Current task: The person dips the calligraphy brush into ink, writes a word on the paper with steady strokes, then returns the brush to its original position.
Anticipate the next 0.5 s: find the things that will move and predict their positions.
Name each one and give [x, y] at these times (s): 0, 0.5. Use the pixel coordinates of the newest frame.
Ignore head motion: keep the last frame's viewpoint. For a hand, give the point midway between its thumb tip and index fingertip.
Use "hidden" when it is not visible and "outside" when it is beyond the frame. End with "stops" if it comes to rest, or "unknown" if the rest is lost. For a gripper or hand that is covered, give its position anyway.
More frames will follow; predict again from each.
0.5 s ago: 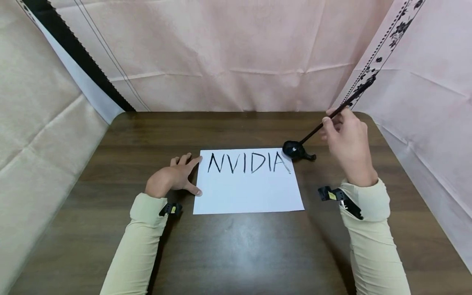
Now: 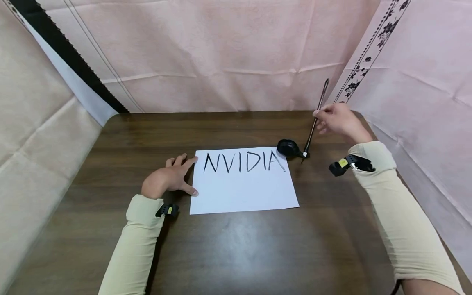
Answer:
dark calligraphy brush: [315, 122] [303, 146]
right hand: [311, 117] [302, 138]

